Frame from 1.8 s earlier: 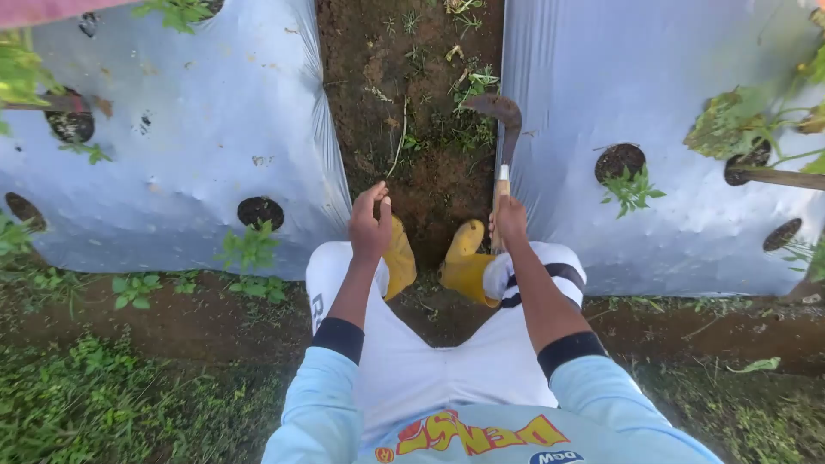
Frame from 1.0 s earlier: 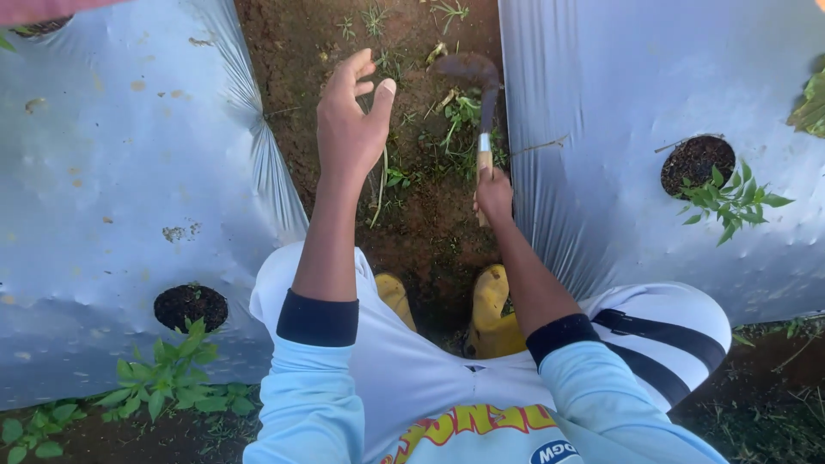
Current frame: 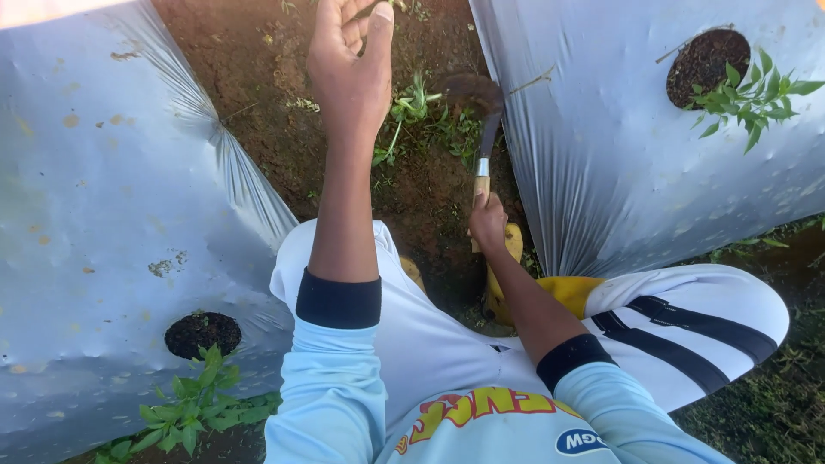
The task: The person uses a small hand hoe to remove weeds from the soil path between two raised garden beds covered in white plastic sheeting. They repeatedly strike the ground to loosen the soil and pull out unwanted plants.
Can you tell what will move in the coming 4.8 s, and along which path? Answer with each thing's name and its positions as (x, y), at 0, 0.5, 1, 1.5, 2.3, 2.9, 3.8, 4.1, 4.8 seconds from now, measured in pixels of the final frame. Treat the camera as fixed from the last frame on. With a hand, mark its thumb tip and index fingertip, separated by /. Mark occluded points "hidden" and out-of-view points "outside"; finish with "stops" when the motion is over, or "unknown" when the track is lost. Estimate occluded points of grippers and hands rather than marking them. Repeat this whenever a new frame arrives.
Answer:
curved hand hoe with wooden handle: (485, 157) (459, 142) (451, 63) (414, 3) (422, 75) (434, 129) (444, 6) (436, 45) (434, 14)
bunch of leafy weeds: (412, 110) (412, 110) (412, 110) (412, 110) (412, 110) (387, 135) (395, 130) stops
left hand: (380, 12)/outside (405, 1)/outside (314, 0)/outside (240, 41)/(213, 18) (184, 71)/(162, 56) (187, 68)/(145, 49) (180, 93)/(141, 71) (173, 93)/(140, 73) (194, 73)/(163, 52)
right hand: (481, 190)/(477, 207) (457, 180)/(453, 190) (453, 110)/(446, 116) (425, 45)/(427, 62) (437, 109)/(441, 124) (450, 165)/(455, 174) (448, 51)/(449, 58) (442, 83)/(442, 97) (438, 54)/(441, 64)

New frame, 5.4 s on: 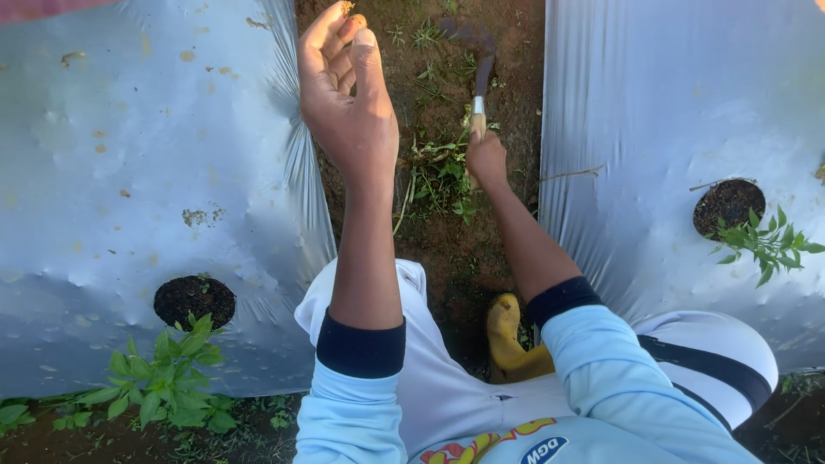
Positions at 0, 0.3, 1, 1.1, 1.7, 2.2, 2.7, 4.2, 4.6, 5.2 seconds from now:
curved hand hoe with wooden handle: (480, 98) (479, 102) (519, 126) (525, 118) (500, 162) (508, 119) outside outside stops
left hand: (361, 40)/(340, 12) (359, 39)/(337, 12) (368, 41)/(347, 15) (365, 45)/(349, 18) (366, 37)/(341, 11) (316, 40)/(300, 17) (268, 114)/(241, 95) (278, 104)/(238, 87) stops
right hand: (474, 134)/(477, 141) (477, 135)/(478, 145) (517, 161)/(513, 174) (521, 147)/(516, 165) (497, 194)/(497, 212) (502, 148)/(498, 156) outside/(622, 20) outside/(522, 2) outside/(525, 5) outside

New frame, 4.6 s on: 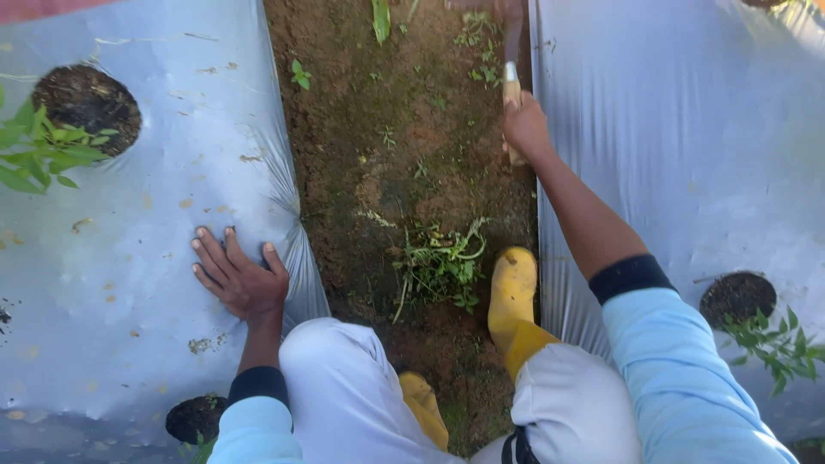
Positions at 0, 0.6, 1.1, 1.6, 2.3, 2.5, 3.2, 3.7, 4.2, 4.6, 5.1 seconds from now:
curved hand hoe with wooden handle: (511, 64) (513, 60) (508, 81) (524, 85) (500, 156) (510, 153) (504, 178) (484, 78) (444, 100) (392, 100) (414, 97)
small clump of thin weeds: (477, 39) (477, 39) (483, 58) (481, 70) (464, 109) (442, 170) stops
loose green leaf: (380, 18) (380, 18) (380, 18) (380, 18) (380, 18) (380, 18) (380, 18) (380, 18) (352, 61) (349, 79) (372, 93)
small broadleaf seedling: (300, 76) (300, 76) (300, 76) (300, 76) (300, 76) (300, 76) (300, 76) (300, 76) (300, 76) (309, 85) (347, 112)
right hand: (509, 98)/(508, 110) (514, 91)/(511, 100) (496, 118)/(511, 112) (514, 121)/(527, 117) (503, 195)/(508, 188) (510, 192)/(518, 184) (508, 215)/(512, 202) (488, 116)/(495, 107) (452, 138)/(458, 125) (409, 134)/(414, 123) (430, 135)/(433, 121)

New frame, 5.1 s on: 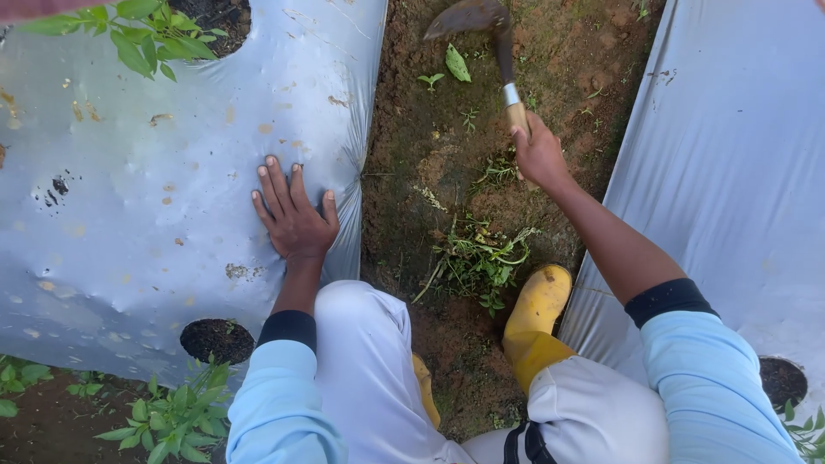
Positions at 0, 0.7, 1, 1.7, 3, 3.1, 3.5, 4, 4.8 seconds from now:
curved hand hoe with wooden handle: (509, 85) outside (518, 14) (525, 233) (558, 286) (532, 265) (533, 321) (499, 281) (547, 340)
bunch of leafy weeds: (481, 260) (481, 260) (481, 260) (481, 260) (491, 270) (483, 268) (504, 297) (504, 308) (516, 324)
right hand: (512, 129)/(518, 115) (486, 3)/(479, 7) (522, 62)/(517, 57) (535, 274)/(541, 254) (573, 332)/(573, 303) (547, 306)/(551, 280) (553, 360)/(551, 336) (520, 314)/(517, 290) (552, 378)/(555, 359)

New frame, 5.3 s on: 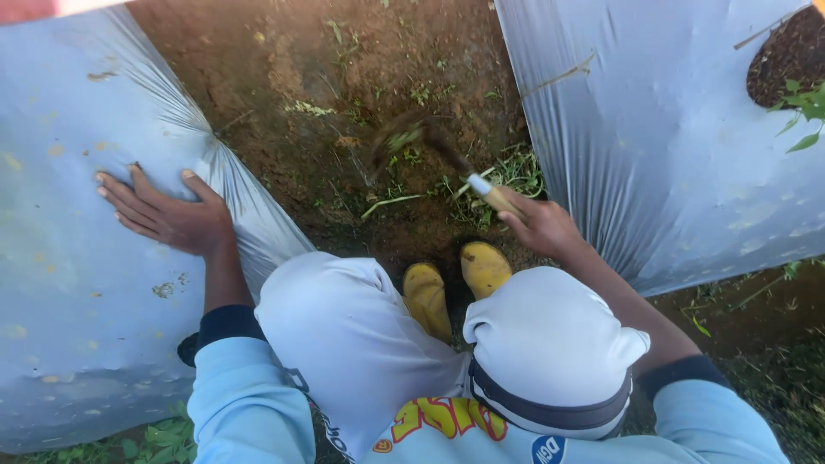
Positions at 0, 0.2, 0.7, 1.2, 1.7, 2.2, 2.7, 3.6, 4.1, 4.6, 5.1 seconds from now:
curved hand hoe with wooden handle: (472, 178) (479, 206) (470, 133) (543, 140) (492, 6) outside outside outside outside outside outside
left hand: (178, 173)/(134, 167) (176, 171)/(131, 165) (178, 177)/(128, 176) (179, 167)/(128, 166) (200, 185)/(136, 168) (134, 128)/(109, 113) outside outside outside outside outside
right hand: (503, 214)/(499, 183) (515, 230)/(506, 207) (493, 173)/(497, 150) (542, 169)/(551, 135) (537, 82)/(539, 29) outside outside outside outside outside outside

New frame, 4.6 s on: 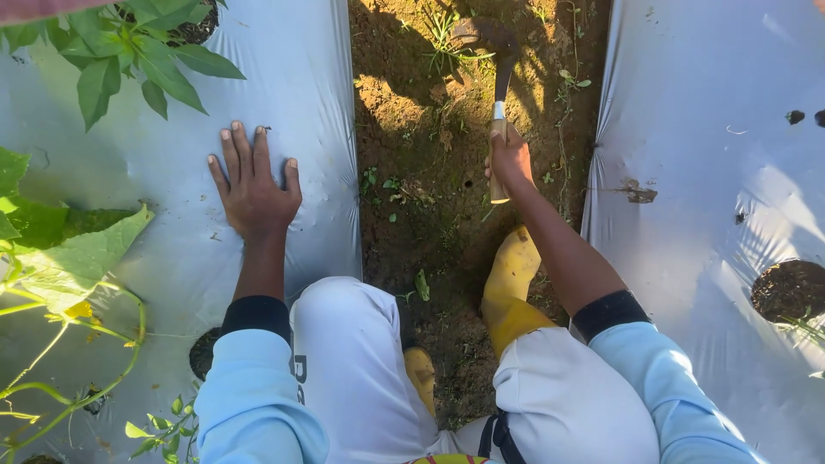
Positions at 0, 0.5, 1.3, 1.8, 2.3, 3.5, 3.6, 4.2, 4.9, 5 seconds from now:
curved hand hoe with wooden handle: (500, 103) (499, 121) (501, 107) (529, 75) (523, 89) (498, 159) (498, 160) (494, 151) (559, 185) (571, 185)
spiky grass tuft: (445, 43) (434, 59) (444, 61) (448, 83) (448, 83) (439, 124) (441, 130) (437, 133) (494, 161) (506, 163)
right hand: (494, 134)/(502, 129) (498, 152)/(505, 145) (498, 137)/(503, 131) (524, 103)/(526, 100) (517, 119)/(517, 116) (503, 188)/(501, 179) (502, 189)/(502, 179) (508, 177)/(506, 161) (579, 209)/(572, 200) (588, 212)/(587, 196)

